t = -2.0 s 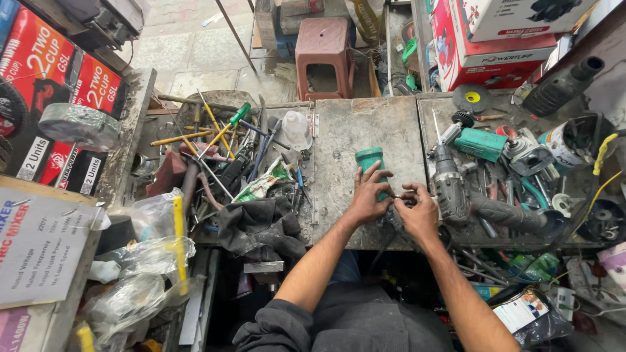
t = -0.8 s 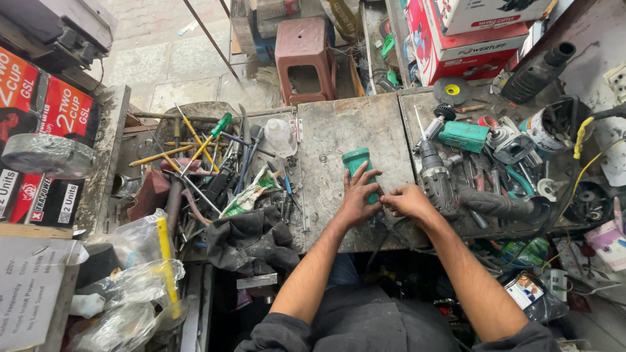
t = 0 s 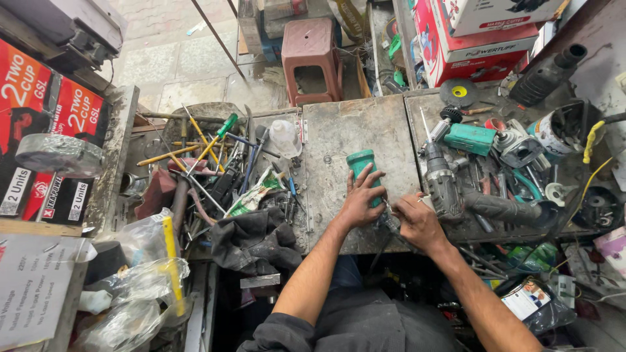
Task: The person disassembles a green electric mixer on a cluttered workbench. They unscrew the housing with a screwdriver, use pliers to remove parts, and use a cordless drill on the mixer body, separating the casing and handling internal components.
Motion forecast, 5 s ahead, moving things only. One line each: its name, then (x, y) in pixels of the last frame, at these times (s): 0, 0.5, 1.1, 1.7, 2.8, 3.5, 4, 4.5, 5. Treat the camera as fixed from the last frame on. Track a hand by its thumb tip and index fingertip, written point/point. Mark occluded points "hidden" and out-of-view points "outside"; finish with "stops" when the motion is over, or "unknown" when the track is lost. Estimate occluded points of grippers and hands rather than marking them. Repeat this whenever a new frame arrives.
green motor housing with power cord: (366, 175) (407, 149) (425, 157) (431, 166) (449, 156) (427, 166) (418, 159) (412, 152) (403, 156)
motor stator with copper coils and wires: (426, 203) (472, 176) (490, 189) (499, 201) (518, 187) (503, 189) (492, 191) (491, 186) (474, 191)
left hand: (381, 207)/(382, 200) (424, 184)/(424, 176) (442, 192)/(444, 184) (450, 203)/(449, 196) (464, 191)/(465, 184) (449, 202)/(442, 194) (438, 193)/(434, 186) (437, 193)/(429, 181) (396, 166)/(399, 156)
right hand: (397, 214)/(396, 210) (455, 197)/(453, 189) (473, 190)/(469, 196) (487, 220)/(490, 207) (482, 196)/(490, 199) (477, 201)/(467, 189) (447, 192)/(449, 186) (508, 175)/(509, 173) (437, 180)/(440, 176)

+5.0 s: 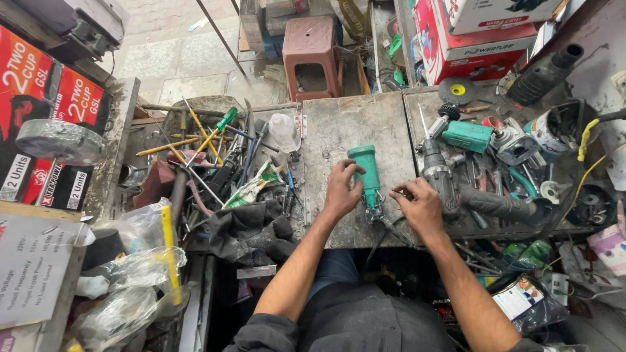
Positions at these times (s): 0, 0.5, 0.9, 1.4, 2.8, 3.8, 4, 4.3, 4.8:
green motor housing with power cord: (367, 173) (361, 175) (358, 177) (359, 177) (358, 176) (358, 174) (356, 172) (356, 170) (346, 168)
left hand: (361, 181)/(363, 173) (370, 200)/(373, 196) (370, 202)/(369, 194) (370, 199)/(369, 194) (378, 200)/(371, 197) (351, 174)/(353, 174) (345, 172)/(335, 166) (363, 168)/(335, 156) (357, 163)/(323, 159)
right hand: (394, 194)/(397, 190) (377, 203)/(383, 205) (378, 204)/(380, 200) (377, 197)/(371, 199) (367, 204)/(372, 210) (388, 218)/(391, 214) (389, 222)/(392, 217) (350, 223)/(370, 199) (350, 216)/(363, 192)

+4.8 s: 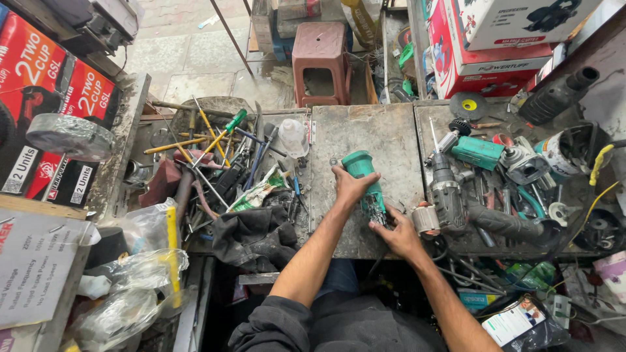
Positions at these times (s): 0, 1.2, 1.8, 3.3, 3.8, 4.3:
green motor housing with power cord: (366, 179) (369, 179) (372, 176) (359, 172) stops
teal-handled needle-nose pliers: (529, 198) (529, 198) (529, 198) (528, 193) (529, 192) (537, 158)
green plastic rear cover: (477, 152) (477, 152) (477, 152) (477, 152) (477, 152) (473, 134)
grey metal gear head: (524, 164) (524, 164) (524, 164) (524, 164) (528, 153) (526, 144)
left hand: (378, 175)/(344, 168) (389, 180)/(347, 153) (389, 175)/(349, 148) (376, 168)/(336, 142) (373, 166)/(333, 140) (373, 165)/(332, 138)
right hand: (370, 224)/(382, 202) (382, 210)/(382, 203) (382, 206)/(385, 203) (520, 186)/(531, 176) (521, 186)/(536, 177) (556, 169)/(556, 161)

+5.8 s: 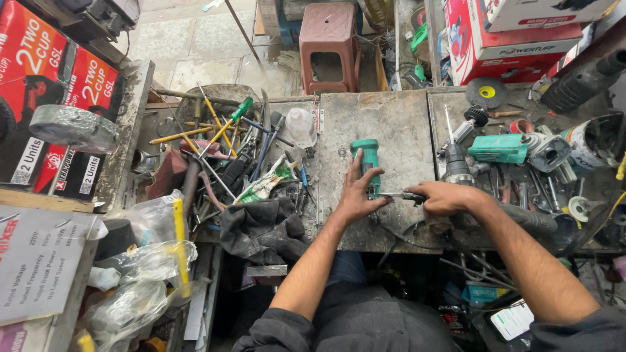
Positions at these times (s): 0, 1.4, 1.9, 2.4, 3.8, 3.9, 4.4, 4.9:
teal-handled needle-nose pliers: (406, 197) (410, 197) (406, 196) (412, 196) (413, 180) stops
left hand: (389, 201)/(382, 170) (393, 181)/(384, 169) (390, 185)/(377, 161) (394, 191)/(375, 160) (378, 160)/(350, 147) stops
right hand: (430, 206)/(405, 189) (422, 206)/(404, 190) (411, 217)/(405, 196) (425, 201)/(415, 188) (379, 196)/(386, 196) (381, 195)/(388, 196) (383, 194)/(387, 191) (374, 194)/(380, 187)

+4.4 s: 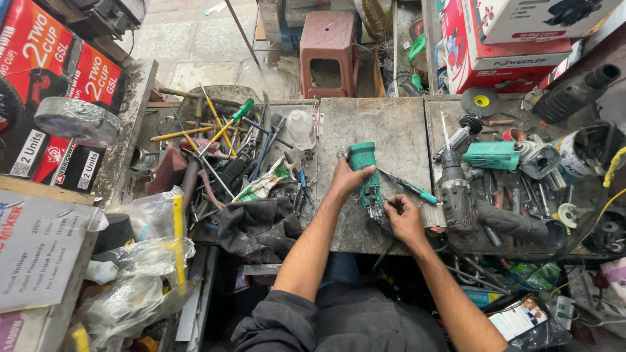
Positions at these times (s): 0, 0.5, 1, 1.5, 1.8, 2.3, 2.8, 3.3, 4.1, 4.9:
teal-handled needle-nose pliers: (409, 187) (409, 187) (409, 187) (409, 187) (409, 187) (409, 187) (402, 183) (416, 170) (406, 201) (402, 197)
left hand: (376, 167)/(353, 156) (379, 168)/(351, 159) (379, 169)/(344, 159) (381, 173)/(348, 141) (378, 170)/(354, 141) (378, 170)/(358, 141) (381, 171)/(364, 142) (387, 196)/(369, 162) (387, 202)/(373, 168) (396, 207)/(372, 168)
right hand: (382, 199)/(385, 197) (374, 199)/(379, 193) (367, 212)/(381, 197) (373, 209)/(377, 192) (379, 207)/(379, 191) (375, 208)/(376, 194) (401, 193)/(407, 174) (401, 160)/(403, 176) (428, 212)/(421, 200) (407, 214)/(416, 202)

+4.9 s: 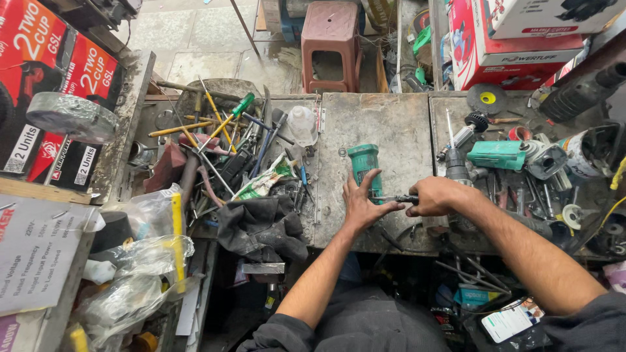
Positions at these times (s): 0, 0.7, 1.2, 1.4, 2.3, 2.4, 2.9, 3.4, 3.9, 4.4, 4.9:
green motor housing with power cord: (368, 171) (365, 169) (368, 169) (368, 169) (365, 167) (364, 167) (358, 169) (353, 174) (356, 173) (365, 170) (366, 170)
teal-handled needle-nose pliers: (406, 199) (407, 200) (405, 199) (405, 199) (409, 202) (408, 201) (405, 204) (407, 178) (389, 179) (401, 181) (401, 181)
left hand: (401, 210)/(377, 171) (382, 190)/(373, 169) (382, 190)/(376, 169) (381, 189)/(375, 167) (394, 204)/(385, 198) (392, 203)/(385, 197) (392, 213)/(384, 190) (370, 209)/(352, 171) (368, 170)/(339, 140) (382, 165)/(360, 136) (384, 162)/(363, 135)
right hand: (411, 216)/(419, 204) (426, 210)/(416, 203) (428, 206)/(416, 200) (427, 208)/(417, 201) (423, 217)/(415, 204) (424, 216)/(414, 204) (425, 214)/(413, 199) (428, 195)/(419, 167) (386, 193)/(395, 177) (373, 203)/(375, 199) (379, 200)/(385, 200)

